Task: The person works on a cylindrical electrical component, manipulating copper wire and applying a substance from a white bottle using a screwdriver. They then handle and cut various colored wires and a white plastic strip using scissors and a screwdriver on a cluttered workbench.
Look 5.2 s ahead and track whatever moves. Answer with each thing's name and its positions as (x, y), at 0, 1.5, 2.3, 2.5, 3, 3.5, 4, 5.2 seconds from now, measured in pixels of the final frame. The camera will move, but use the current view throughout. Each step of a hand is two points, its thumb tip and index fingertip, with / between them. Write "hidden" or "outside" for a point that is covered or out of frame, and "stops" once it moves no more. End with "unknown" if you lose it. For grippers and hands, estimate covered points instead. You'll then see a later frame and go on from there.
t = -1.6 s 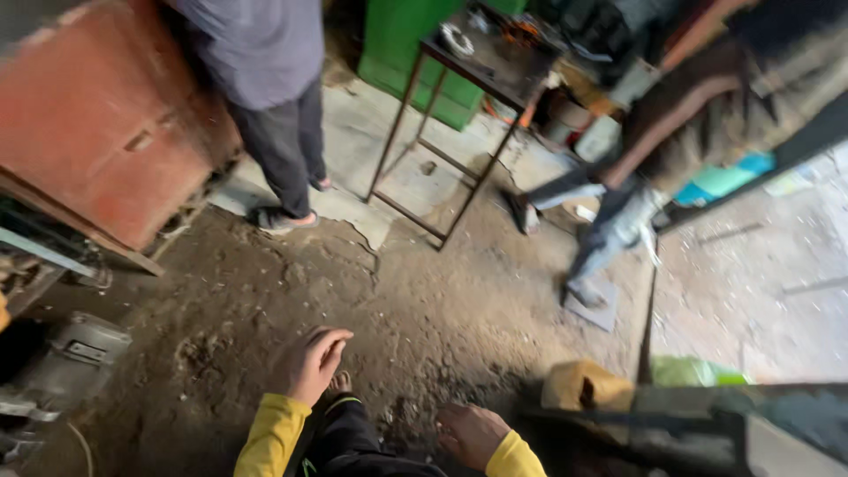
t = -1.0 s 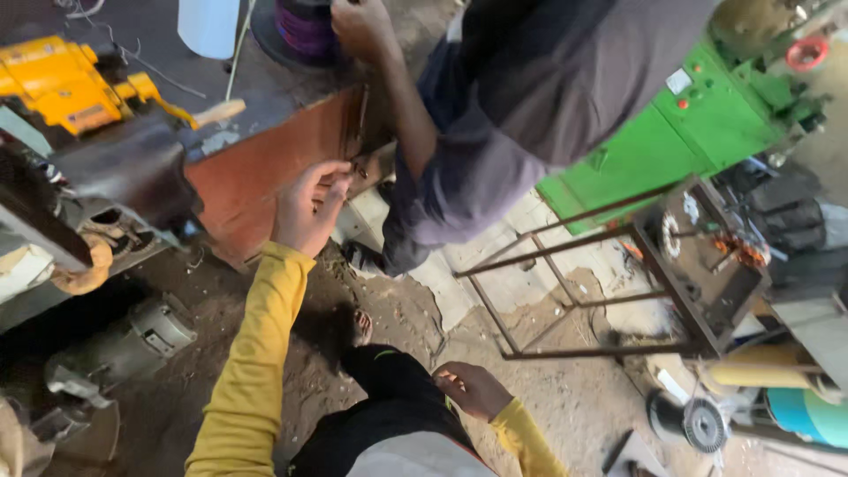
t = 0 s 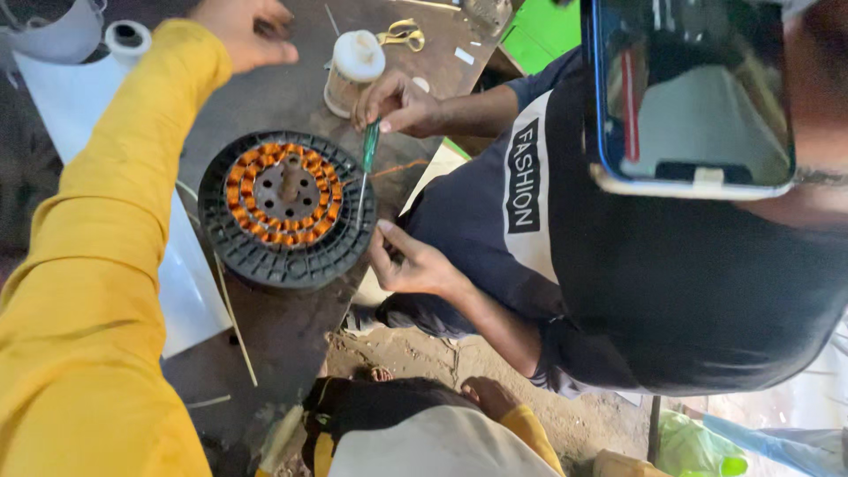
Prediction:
white plastic bottle: (354, 73) (268, 366) (415, 423) (408, 414) (443, 427) (419, 424) (415, 455) outside
green-handled screwdriver: (367, 162) (367, 162) (367, 162) (367, 162) (367, 162) (367, 162) (463, 354) outside
left hand: (289, 66)/(275, 17) (254, 307)/(149, 285) (442, 445)/(387, 399) (432, 431)/(381, 379) (475, 455)/(437, 393) (457, 443)/(402, 398) (457, 476)/(398, 427) outside
right hand: (452, 368)/(450, 363) (496, 441)/(494, 434) outside/(493, 463) outside outside (578, 441)/(531, 381) (558, 403)/(525, 395) outside

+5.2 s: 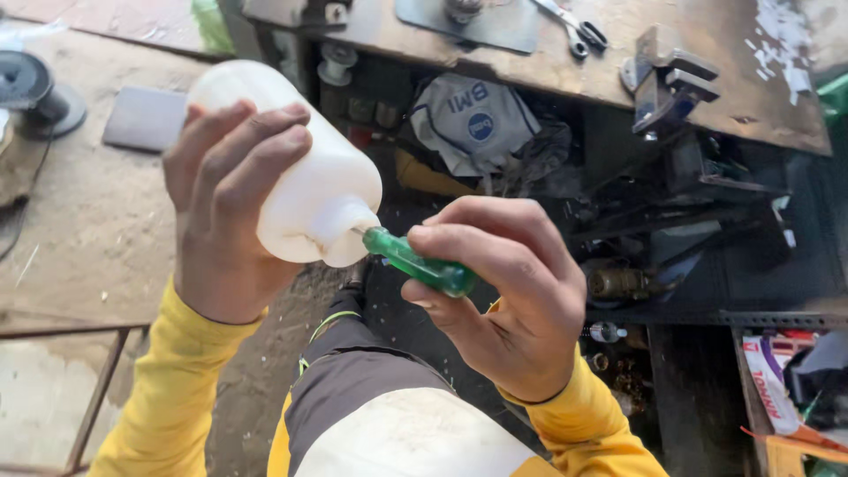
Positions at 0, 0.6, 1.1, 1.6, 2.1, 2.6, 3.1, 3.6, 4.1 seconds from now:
white plastic bottle: (294, 166) outside outside outside outside outside outside outside outside
green-handled screwdriver: (404, 256) outside outside outside outside outside outside outside outside
left hand: (349, 206)/(292, 144) outside outside (571, 11)/outside (571, 17)/outside outside outside outside outside/(454, 0)
right hand: (404, 289)/(436, 233) outside outside outside outside outside outside outside outside

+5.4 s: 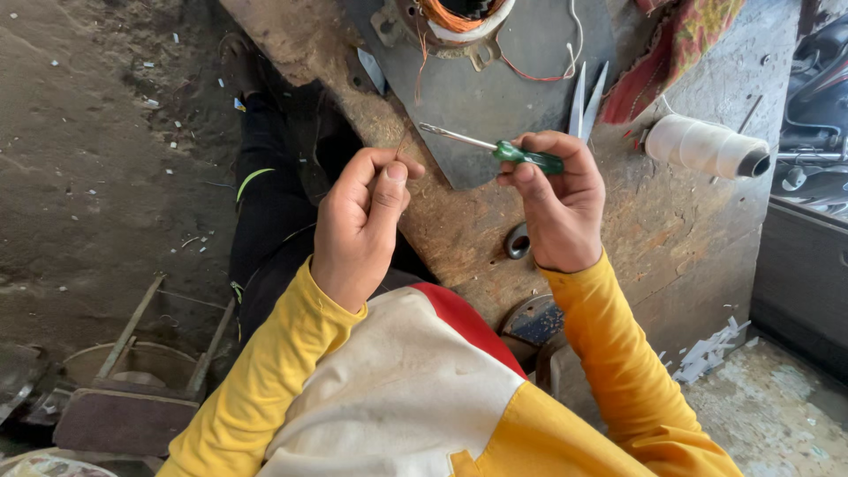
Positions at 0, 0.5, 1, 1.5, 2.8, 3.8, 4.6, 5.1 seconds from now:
green-handled screwdriver: (504, 151) (490, 121) (483, 130) (487, 150) (448, 167) (473, 152) (466, 156) (465, 134)
thin copper lead wire: (419, 80) (413, 81) (406, 101) (402, 108) stops
left hand: (401, 169)/(417, 175) (395, 171)/(415, 181) (385, 168)/(406, 183) (384, 168)/(405, 183) (373, 176)/(376, 175) stops
right hand: (525, 171)/(536, 142) (512, 143)/(521, 117) (507, 155)/(514, 128) (509, 171)/(520, 146) (469, 190)/(470, 157) (487, 172)/(492, 145) (467, 175)/(481, 143) (480, 146)/(469, 130)

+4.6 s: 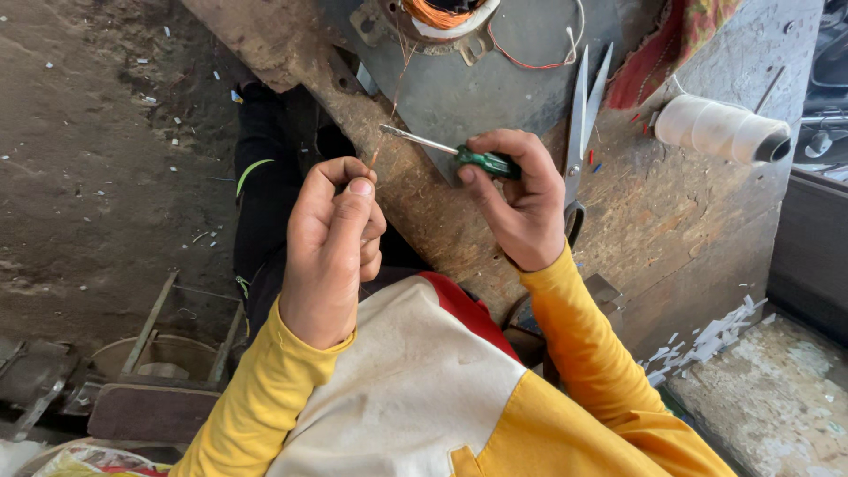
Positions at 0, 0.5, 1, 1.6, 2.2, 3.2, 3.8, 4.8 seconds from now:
green-handled screwdriver: (461, 155) (459, 132) (462, 128) (472, 155) (458, 173) (462, 157) outside hidden
thin copper lead wire: (392, 113) (394, 106) (396, 108) (388, 104) (386, 111) (391, 108) hidden (447, 214)
left hand: (364, 183)/(370, 181) (365, 186)/(371, 181) (365, 187)/(370, 183) (355, 180)/(351, 175) (360, 181)/(345, 169) (355, 188)/(362, 179) outside unknown
right hand: (463, 175)/(476, 142) (475, 145)/(464, 127) (477, 143)/(466, 128) (478, 163)/(476, 144) (468, 184)/(464, 160) (470, 174)/(471, 148) outside unknown

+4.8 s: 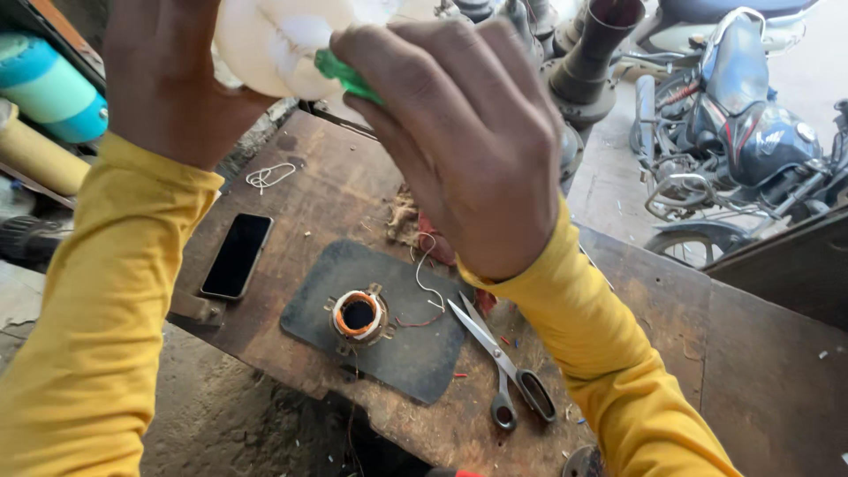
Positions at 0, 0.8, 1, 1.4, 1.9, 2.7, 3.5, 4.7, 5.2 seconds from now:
white plastic bottle: (292, 42) (287, 111) (323, 174) (394, 216) (397, 211) (382, 251) hidden hidden hidden
green-handled screwdriver: (339, 70) (324, 111) (373, 167) (440, 202) (440, 201) (455, 292) (411, 363) (420, 390) (409, 370)
thin copper lead wire: (354, 384) (354, 384) hidden hidden hidden hidden (323, 382) stops
left hand: (285, 86)/(241, 2) (313, 145)/(259, 89) (348, 203)/(302, 139) (402, 250)/(385, 191) (406, 243)/(382, 187) (345, 415)/(345, 407) (351, 429)/(352, 437) stops
right hand: (366, 110)/(366, 58) (342, 131)/(342, 102) (391, 175)/(393, 148) (454, 210)/(459, 189) (456, 209)/(460, 197) (472, 301)/(467, 284) (429, 368)/(426, 354) (437, 394)/(432, 380) (428, 372)/(424, 359)

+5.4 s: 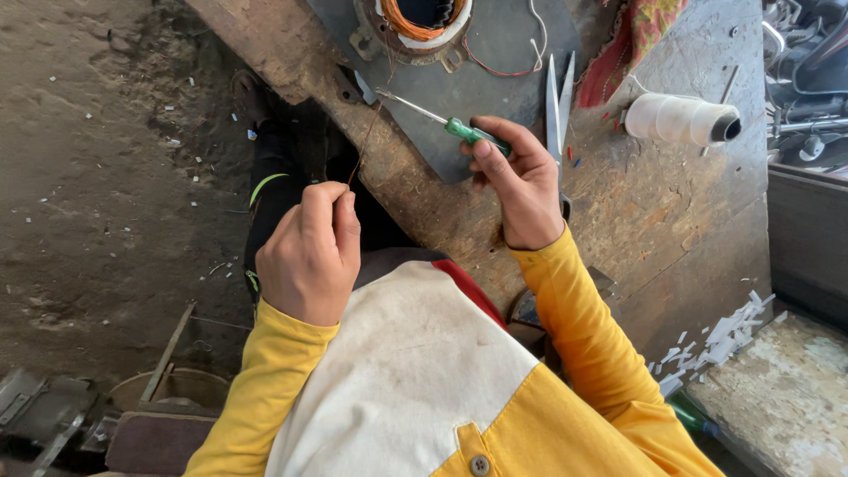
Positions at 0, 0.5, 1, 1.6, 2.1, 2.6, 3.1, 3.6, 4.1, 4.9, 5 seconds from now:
green-handled screwdriver: (453, 126) (434, 166) (435, 164) (434, 177) (441, 180) (438, 184) (438, 136) (459, 157) (438, 150) (480, 140) (508, 158)
thin copper lead wire: (370, 130) (371, 132) (370, 129) (369, 126) (372, 123) (373, 126) (374, 124) (376, 125) (375, 127) (366, 143) (361, 158)
left hand: (348, 194)/(338, 193) (349, 195)/(341, 196) (342, 197)/(350, 204) (335, 199)/(350, 210) (334, 199)/(349, 211) (335, 200)/(350, 212) (335, 201)/(350, 213) (340, 207)/(354, 215) (340, 204)/(352, 210) (345, 211)/(333, 190) (339, 220)/(311, 182)
right hand: (482, 152)/(478, 126) (463, 187)/(459, 159) (463, 182)/(457, 156) (463, 193)/(453, 170) (466, 194)/(460, 173) (465, 199)/(459, 177) (465, 156)/(462, 133) (482, 177)/(482, 152) (466, 168)/(462, 145) (503, 161)/(497, 140) (528, 179)/(527, 156)

